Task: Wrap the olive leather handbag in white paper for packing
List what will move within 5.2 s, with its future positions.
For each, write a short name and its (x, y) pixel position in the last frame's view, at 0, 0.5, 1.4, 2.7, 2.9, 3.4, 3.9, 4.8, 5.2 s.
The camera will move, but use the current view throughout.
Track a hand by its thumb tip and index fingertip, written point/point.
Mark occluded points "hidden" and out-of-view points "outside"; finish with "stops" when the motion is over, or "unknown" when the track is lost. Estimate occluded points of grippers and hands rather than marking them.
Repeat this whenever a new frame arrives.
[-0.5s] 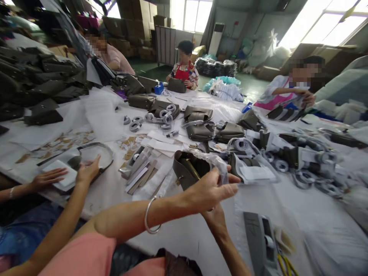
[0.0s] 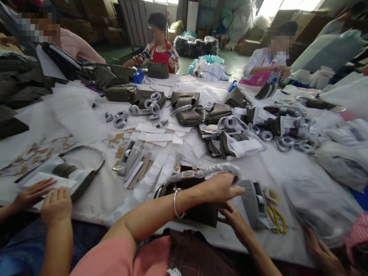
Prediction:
olive leather handbag with gold clasp: (194, 198) (184, 185) (201, 195) (196, 193) stops
left hand: (244, 194)/(240, 189) (174, 180)/(176, 172) (187, 197)/(186, 181) (190, 220)/(197, 205) (191, 218)/(194, 207) (191, 151)/(192, 152) (190, 146)/(190, 144) (182, 157)/(193, 144) (186, 152)/(193, 144)
right hand: (223, 208)/(222, 202) (209, 198)/(211, 189) (218, 218)/(225, 200) (195, 203)/(191, 190) (196, 202)/(193, 189) stops

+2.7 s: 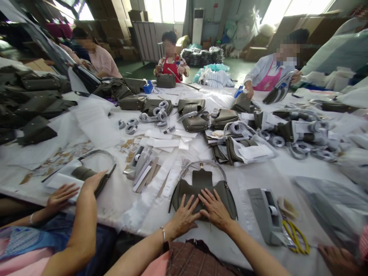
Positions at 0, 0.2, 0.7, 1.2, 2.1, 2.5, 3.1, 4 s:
stack of white wrapping sheets: (193, 150) (193, 150) (193, 150) (194, 144) (195, 148) (194, 148) (186, 134) (163, 130)
left hand: (197, 228)/(204, 212) (198, 226)/(201, 215) (197, 156)/(198, 157) (196, 151)/(196, 149) (188, 162)/(199, 150) (192, 157)/(199, 150) (191, 127)/(198, 127) (164, 146)/(172, 137)

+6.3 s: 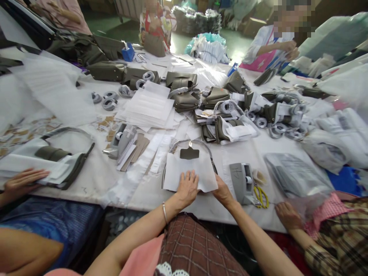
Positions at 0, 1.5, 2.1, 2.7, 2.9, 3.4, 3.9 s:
left hand: (199, 189)/(198, 176) (192, 186)/(196, 179) (190, 187)/(192, 180) (191, 183)/(189, 184) (190, 182)/(190, 180) (192, 185)/(194, 177) (185, 170)/(186, 167)

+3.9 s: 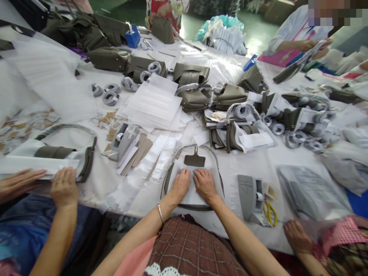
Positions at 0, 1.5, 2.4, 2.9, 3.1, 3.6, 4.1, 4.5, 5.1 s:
olive leather handbag with gold clasp: (193, 182) (192, 184) (191, 188) (192, 188) (192, 188) (194, 189) (194, 191) stops
single white wrapping sheet: (193, 181) (194, 187) (194, 193) stops
left hand: (190, 178)/(191, 175) (189, 175)/(187, 173) (191, 186)/(194, 186) (191, 188)/(195, 188) (191, 189)/(195, 189) (194, 193)/(197, 194) (191, 196)/(195, 197) (190, 208)/(198, 199) (191, 207)/(194, 204)
right hand: (195, 176)/(193, 172) (200, 173)/(198, 176) (196, 186)/(197, 187) (198, 190)/(197, 187) (197, 191)/(196, 189) (200, 193)/(198, 193) (197, 195)/(196, 195) (194, 199)/(195, 196) (195, 199)/(193, 197)

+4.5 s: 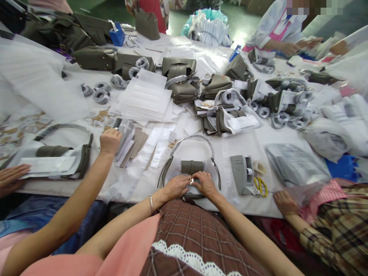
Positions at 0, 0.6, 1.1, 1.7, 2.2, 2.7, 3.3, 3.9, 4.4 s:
olive leather handbag with gold clasp: (191, 176) (190, 178) (191, 176) (191, 176) (191, 177) (192, 173) (191, 166) stops
single white wrapping sheet: (191, 177) (191, 178) (192, 177) (192, 178) (192, 177) (193, 175) (191, 167) stops
left hand: (188, 191)/(194, 183) (189, 191)/(192, 187) (189, 190)/(190, 189) (192, 198)/(191, 190) (193, 201)/(190, 191) (183, 183)/(190, 176) (185, 177)/(188, 165) (177, 179)/(187, 170) (185, 169)/(185, 165)
right hand: (192, 183)/(192, 180) (193, 183)/(190, 182) (190, 182)/(192, 185) (191, 181)/(193, 186) (192, 181)/(191, 183) (203, 175)/(203, 165) (200, 181)/(191, 168) (198, 176)/(189, 168) (194, 179)/(189, 168)

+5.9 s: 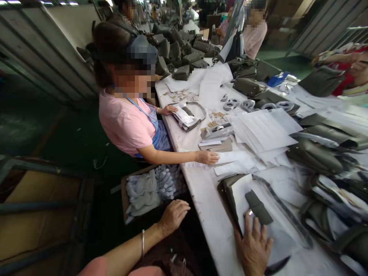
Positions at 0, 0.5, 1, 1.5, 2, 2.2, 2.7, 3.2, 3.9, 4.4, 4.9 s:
olive leather handbag with gold clasp: (256, 219) (252, 216) (254, 213) (252, 208) (253, 206) (254, 207) (253, 207) (253, 209) (250, 204) (255, 212) (255, 206)
single white wrapping sheet: (262, 221) (257, 219) (258, 216) (254, 210) (254, 208) (255, 209) (253, 209) (253, 210) (250, 205) (257, 215) (254, 208)
white foam padding roll: hidden hidden (169, 172) (176, 188) (229, 206) (228, 208) (229, 208) hidden hidden hidden hidden
left hand: (185, 209)/(190, 208) (163, 176)/(166, 170) (169, 176)/(171, 175) (163, 173)/(161, 174) (222, 186)/(218, 191) (221, 184)/(216, 188) (223, 196)/(232, 185) (235, 199)/(236, 202) (230, 210)/(244, 220) (233, 218)/(242, 223) (235, 218)/(241, 218)
right hand: (238, 227)/(249, 216) (237, 226)/(249, 215) (239, 225)/(248, 214) (243, 228)/(248, 211) (237, 230)/(247, 209) (234, 239)/(248, 209) (244, 234)/(246, 209) (241, 227)/(245, 207) (247, 233)/(248, 212) (247, 235)/(252, 217) (247, 231)/(251, 215)

